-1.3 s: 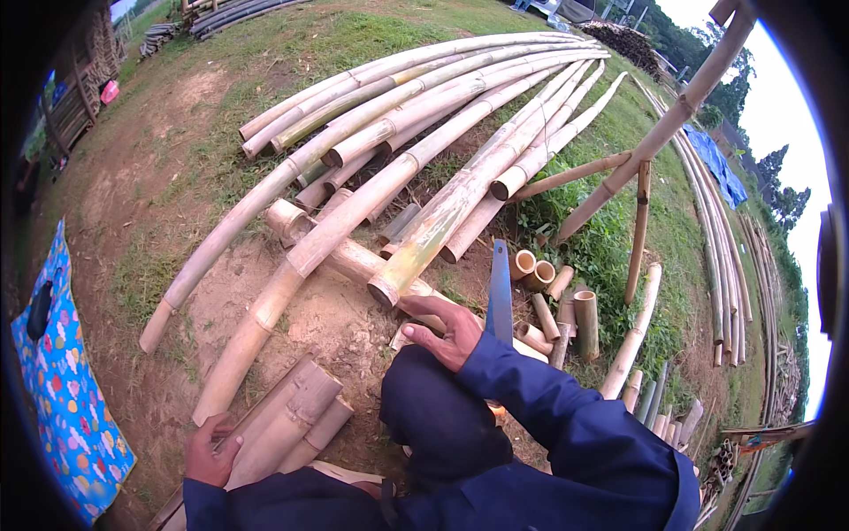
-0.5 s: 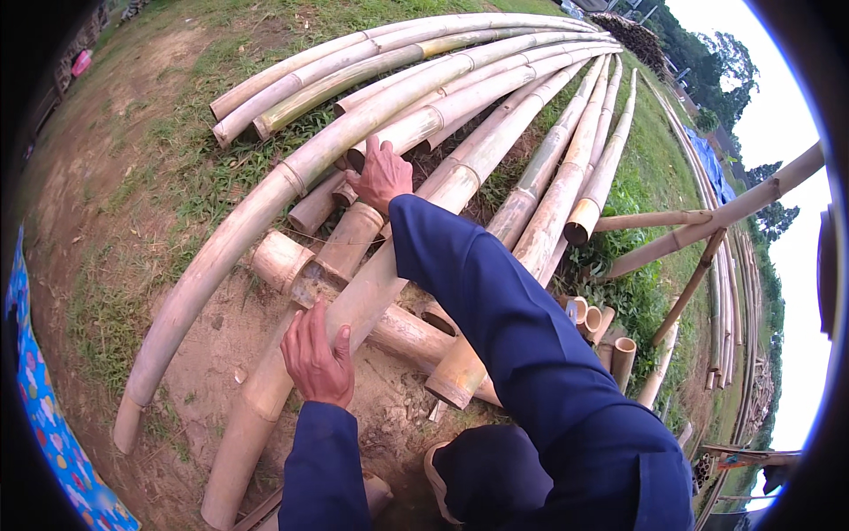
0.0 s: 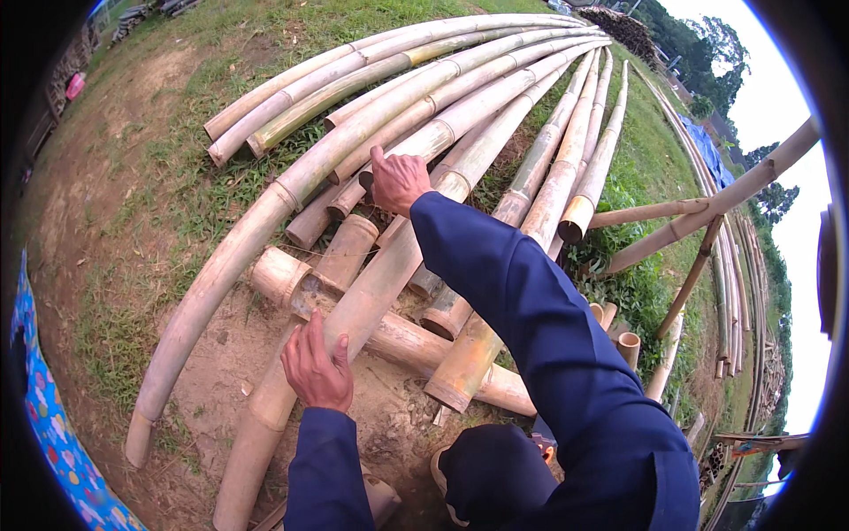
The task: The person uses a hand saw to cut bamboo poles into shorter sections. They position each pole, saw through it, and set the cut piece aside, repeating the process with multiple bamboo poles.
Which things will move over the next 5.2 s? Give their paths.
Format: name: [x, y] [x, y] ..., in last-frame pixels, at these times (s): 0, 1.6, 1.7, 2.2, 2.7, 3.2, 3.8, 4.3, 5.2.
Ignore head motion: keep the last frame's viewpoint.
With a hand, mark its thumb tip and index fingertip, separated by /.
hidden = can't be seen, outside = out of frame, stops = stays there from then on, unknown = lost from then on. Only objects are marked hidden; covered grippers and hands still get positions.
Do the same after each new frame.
long pale bamboo pole: [464, 115] [536, 170] [535, 169] [530, 171] [533, 171] [532, 181] [500, 250] [493, 257] [448, 346]
left hand: [345, 335]/[314, 310] [341, 333]/[316, 310] [341, 332]/[317, 308] [338, 334]/[315, 310] [340, 333]/[314, 308] [340, 334]/[315, 309] [296, 395]/[297, 374] [399, 389]/[357, 357] [321, 488]/[292, 458]
right hand: [381, 180]/[385, 162] [448, 247]/[470, 245] [449, 246]/[469, 243] [459, 261]/[464, 242] [491, 278]/[467, 234] [480, 306]/[475, 258] [387, 417]/[366, 370] [555, 462]/[564, 408] [521, 443]/[531, 436]

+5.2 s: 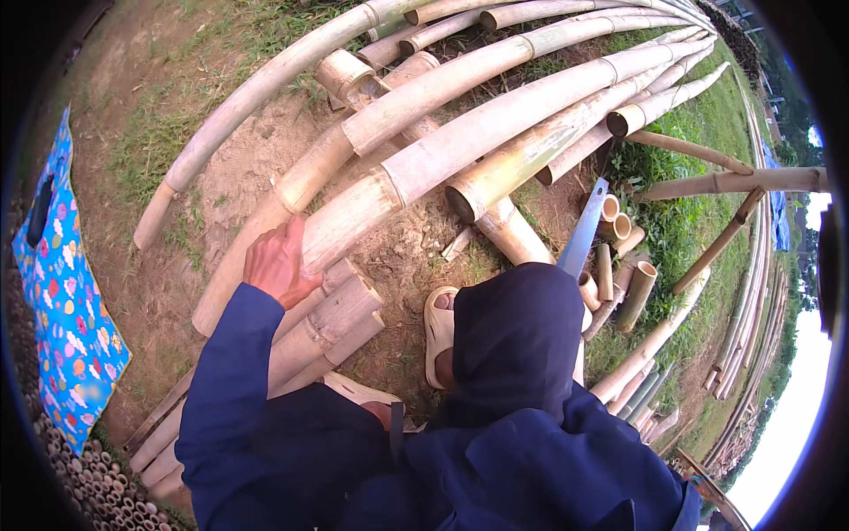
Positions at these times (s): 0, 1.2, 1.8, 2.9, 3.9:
long pale bamboo pole: [484, 127] [512, 107] [459, 156] [429, 174] [438, 166]
hand saw with orange handle: [577, 250] [573, 286] [698, 363] [323, 454] [339, 489]
left hand: [312, 270]/[297, 227] [248, 309]/[228, 267] [269, 315]/[246, 276] [274, 316]/[245, 284] [275, 313]/[248, 284]
right hand: [515, 329]/[527, 327] [499, 340]/[505, 330] [644, 407]/[648, 391] [385, 417]/[388, 408] [411, 427]/[411, 421]

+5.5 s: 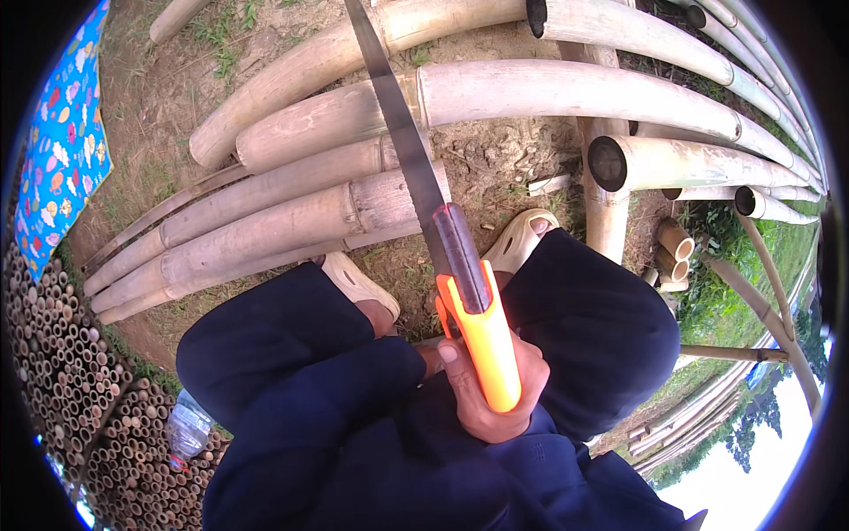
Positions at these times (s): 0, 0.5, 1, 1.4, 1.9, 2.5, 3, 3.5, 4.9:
hand saw with orange handle: [424, 192] [416, 174] [405, 171] [448, 215] [537, 141] [506, 165] [490, 154] [509, 227] [557, 295]
flat whitish slab: hidden hidden hidden hidden hidden hidden hidden [309, 393] [240, 375]
left hand: [422, 385]/[420, 377] [424, 381]/[421, 372] [417, 345]/[414, 334] [418, 368]/[416, 356] [423, 420]/[427, 417] [423, 404]/[420, 395] [350, 343]/[348, 328] [290, 368]/[266, 359] [369, 342]/[366, 330]
right hand: [441, 344]/[450, 319] [425, 320]/[436, 311] [417, 278]/[424, 266] [441, 340]/[450, 324] [536, 299]/[524, 323] [525, 329]/[502, 351] [510, 353]/[504, 350] [534, 361]/[535, 350] [590, 421]/[579, 412]

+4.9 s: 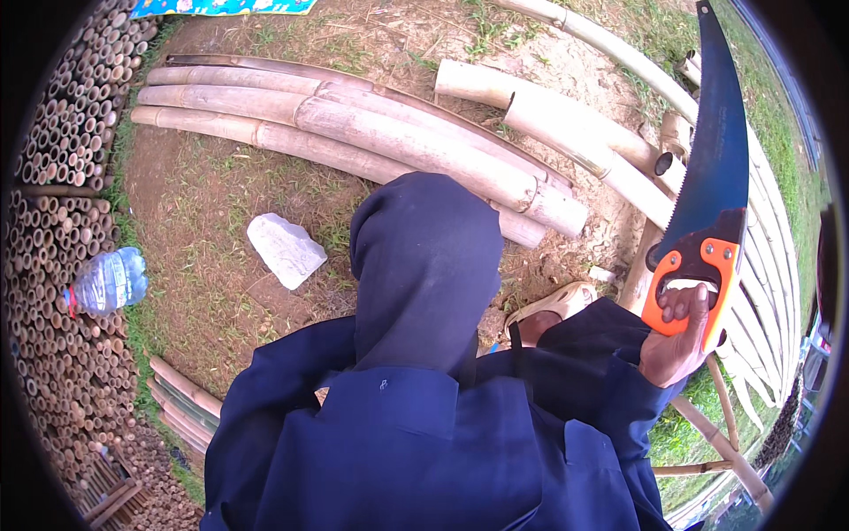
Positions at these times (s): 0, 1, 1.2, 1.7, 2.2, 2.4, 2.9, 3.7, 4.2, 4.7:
long pale bamboo pole: [639, 190] [639, 190] [639, 190] [639, 190] [684, 233] [681, 230] [676, 232] [664, 217] [661, 214] [665, 220]
hand saw with orange handle: [710, 199] [715, 257] [689, 248] [608, 237] [618, 277] [616, 291] [608, 277] [577, 244] [575, 238] [583, 207]
left hand: [405, 321]/[409, 309] [412, 219]/[415, 210] [312, 235]/[314, 230] [328, 130]/[328, 126] [536, 154]/[556, 114] [521, 146]/[546, 115] [522, 152]/[541, 124] [528, 157]/[542, 129] stops
right hand: [703, 285]/[692, 296] [704, 321]/[700, 348] [676, 328]/[663, 352] [579, 304]/[583, 295] [562, 357]/[574, 346] [550, 382]/[565, 369] [550, 372]/[566, 361] [527, 343]/[537, 336] [536, 321]/[539, 316] [538, 281]/[541, 280]

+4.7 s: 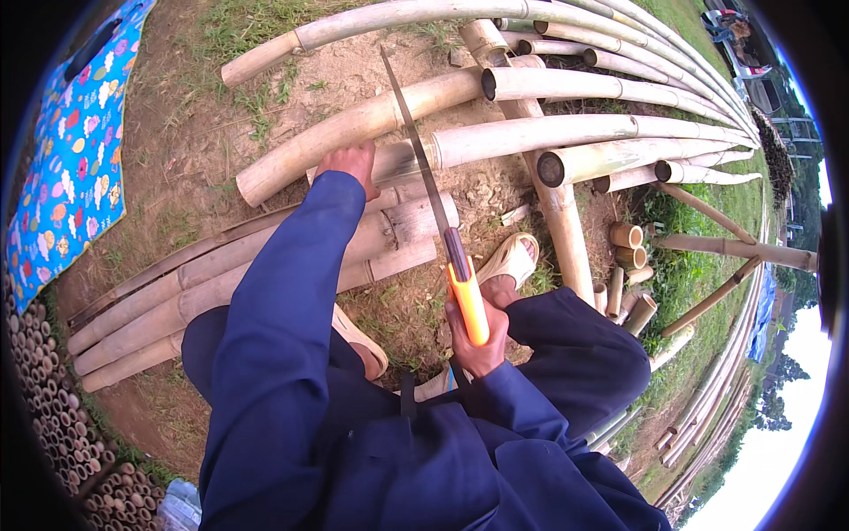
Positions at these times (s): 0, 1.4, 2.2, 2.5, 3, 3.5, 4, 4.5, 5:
hand saw with orange handle: [435, 203] [445, 224] [453, 258] [431, 182] [439, 212] [456, 257] [462, 255] [450, 236] [444, 221]
right hand: [447, 300]/[450, 295] [460, 326]/[462, 317] [464, 353]/[466, 349] [443, 280]/[448, 281] [459, 314]/[461, 312] [477, 376]/[480, 349] [484, 376]/[483, 357] [472, 340]/[472, 328] [463, 326]/[466, 320]

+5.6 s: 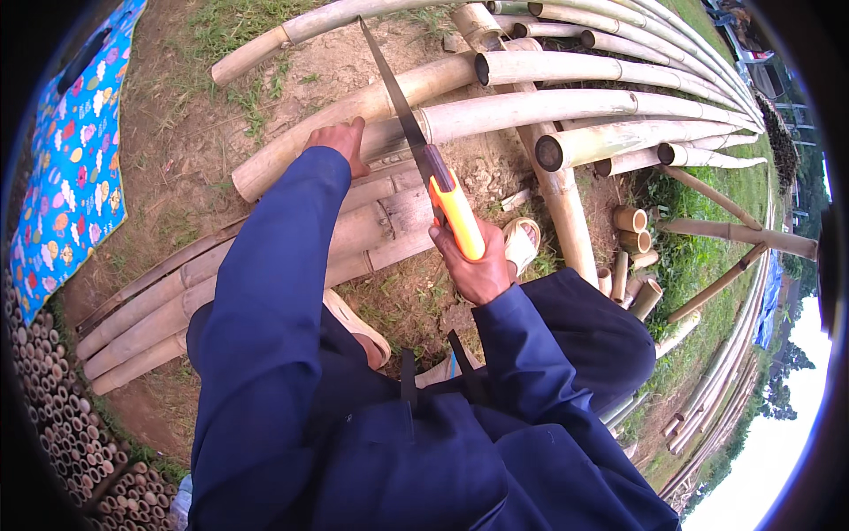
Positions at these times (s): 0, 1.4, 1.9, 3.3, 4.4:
long pale bamboo pole: [515, 110] [511, 107] [506, 108] [511, 105] [492, 120]
hand saw with orange handle: [418, 146] [423, 176] [423, 175] [421, 167] [424, 162]
left hand: [361, 168]/[353, 134] [357, 169]/[349, 134] [357, 170]/[347, 135] [355, 166]/[346, 130] [343, 65]/[346, 61]
right hand: [433, 235]/[439, 243] [441, 272]/[448, 273] [443, 276]/[448, 276] [441, 248]/[445, 248] [445, 243]/[453, 247]

